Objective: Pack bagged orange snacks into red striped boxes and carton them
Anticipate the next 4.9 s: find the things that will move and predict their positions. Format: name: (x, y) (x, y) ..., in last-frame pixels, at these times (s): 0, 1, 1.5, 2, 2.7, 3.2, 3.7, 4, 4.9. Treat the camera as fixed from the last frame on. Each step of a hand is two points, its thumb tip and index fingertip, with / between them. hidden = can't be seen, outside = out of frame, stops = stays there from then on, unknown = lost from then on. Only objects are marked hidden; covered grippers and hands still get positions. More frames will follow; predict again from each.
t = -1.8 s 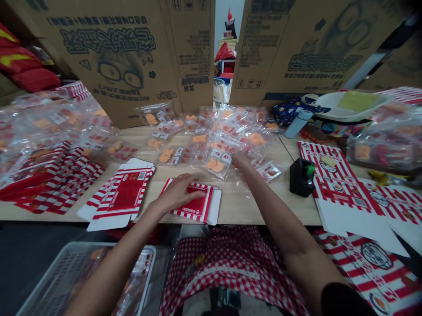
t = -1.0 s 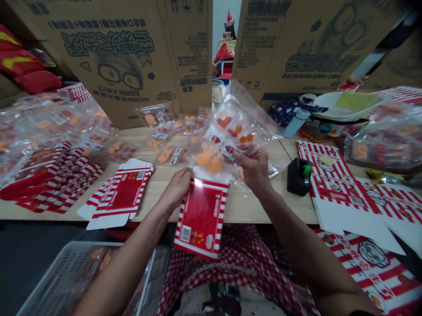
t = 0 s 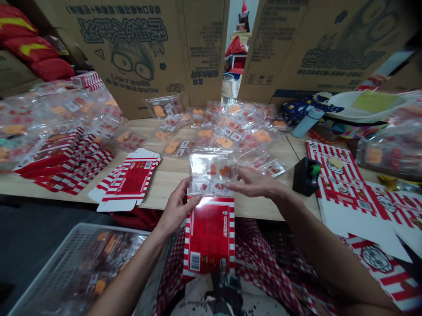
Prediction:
left hand: (203, 195)/(199, 178) (195, 201)/(192, 205) (192, 196)/(182, 194) (192, 194)/(192, 189) (202, 204)/(201, 194) (195, 204)/(201, 204) (201, 209)/(198, 206) (204, 209)/(206, 202) (212, 213)/(211, 194)
right hand: (226, 176)/(222, 165) (223, 201)/(215, 201) (229, 197)/(224, 197) (228, 196)/(223, 185) (222, 202)/(214, 203) (222, 204)/(224, 209) (225, 210)/(215, 204) (227, 205)/(226, 208) (233, 197)/(236, 199)

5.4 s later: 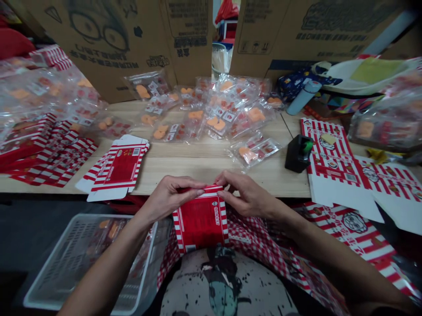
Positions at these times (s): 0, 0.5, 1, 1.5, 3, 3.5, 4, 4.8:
red striped box: (201, 219) (218, 178) (235, 160) (235, 161) (207, 139) outside outside outside
red striped box: (121, 168) (121, 168) (121, 168) (121, 168) (121, 168) (121, 168) (140, 167) (206, 164)
left hand: (202, 193)/(207, 188) (215, 172)/(217, 168) (232, 158)/(233, 154) (233, 158)/(234, 155) (191, 148)/(199, 130) outside unknown
right hand: (220, 192)/(218, 193) (263, 161)/(261, 158) (304, 151)/(307, 153) (299, 170)/(304, 173) unknown

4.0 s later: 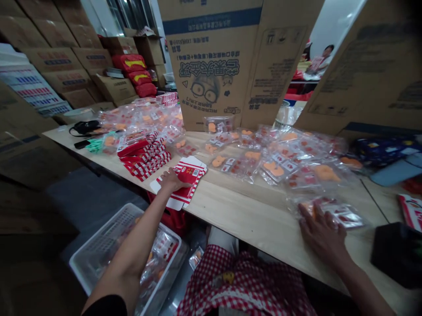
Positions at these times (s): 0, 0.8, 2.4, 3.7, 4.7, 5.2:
red striped box: (207, 186) (269, 217) (284, 221) (278, 199) (262, 250) (262, 254)
right hand: (304, 222)/(303, 209) (290, 215)/(290, 222) (310, 225)/(298, 219) unknown

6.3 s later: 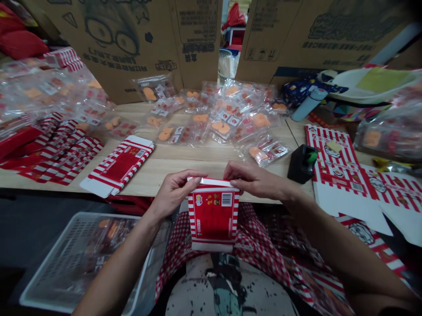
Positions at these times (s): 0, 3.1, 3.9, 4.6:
red striped box: (214, 213) (247, 158) (241, 158) (239, 154)
left hand: (200, 179)/(205, 176) (239, 158)/(241, 156) (234, 160)/(245, 155) (243, 153)/(237, 153)

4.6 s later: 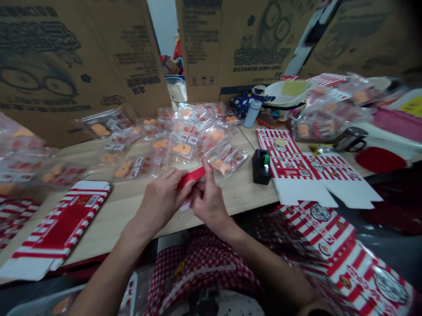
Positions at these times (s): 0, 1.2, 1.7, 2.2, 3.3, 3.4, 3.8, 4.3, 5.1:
red striped box: (191, 183) (168, 205) (141, 208) (162, 212) (182, 250) (183, 247) (183, 249) (191, 252) (189, 254)
clear bag of orange snacks: (228, 162) (215, 167) (215, 173) (207, 180) (208, 171) (190, 149) (192, 161) (188, 178) (181, 208)
left hand: (192, 182)/(190, 181) (177, 177)/(170, 179) (170, 187)/(169, 178) (181, 201)/(167, 184) (162, 201)/(176, 216) (162, 202)/(178, 216) (157, 204)/(173, 223) (167, 204)/(178, 208) (163, 208)/(167, 210)
right hand: (194, 192)/(202, 160) (223, 164)/(231, 157) (224, 165)/(235, 162) (210, 167)/(214, 168) (202, 143)/(201, 136) (200, 130)/(201, 124) (200, 140)/(202, 134) unknown

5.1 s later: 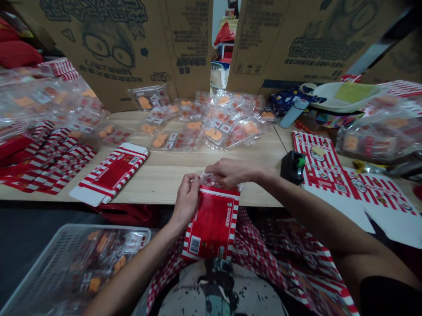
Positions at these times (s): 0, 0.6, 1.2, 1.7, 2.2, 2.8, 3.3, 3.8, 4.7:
red striped box: (213, 220) (208, 222) (201, 220) (200, 219) (200, 220) (200, 222) (199, 222) (200, 221) (199, 226)
left hand: (196, 176)/(198, 180) (195, 184)/(195, 182) (191, 187)/(179, 200) (185, 184)/(180, 195) (177, 192)/(183, 197) (185, 198)/(190, 193) (193, 195)/(196, 189) (192, 195)/(197, 188) (186, 202)/(197, 197)
right hand: (219, 180)/(212, 180) (210, 189)/(217, 197) (220, 190)/(218, 191) (213, 190)/(214, 191) (214, 188)/(211, 190) (215, 190)/(212, 193) (209, 193)/(202, 195) (209, 192)/(198, 190) (212, 202)/(197, 200)

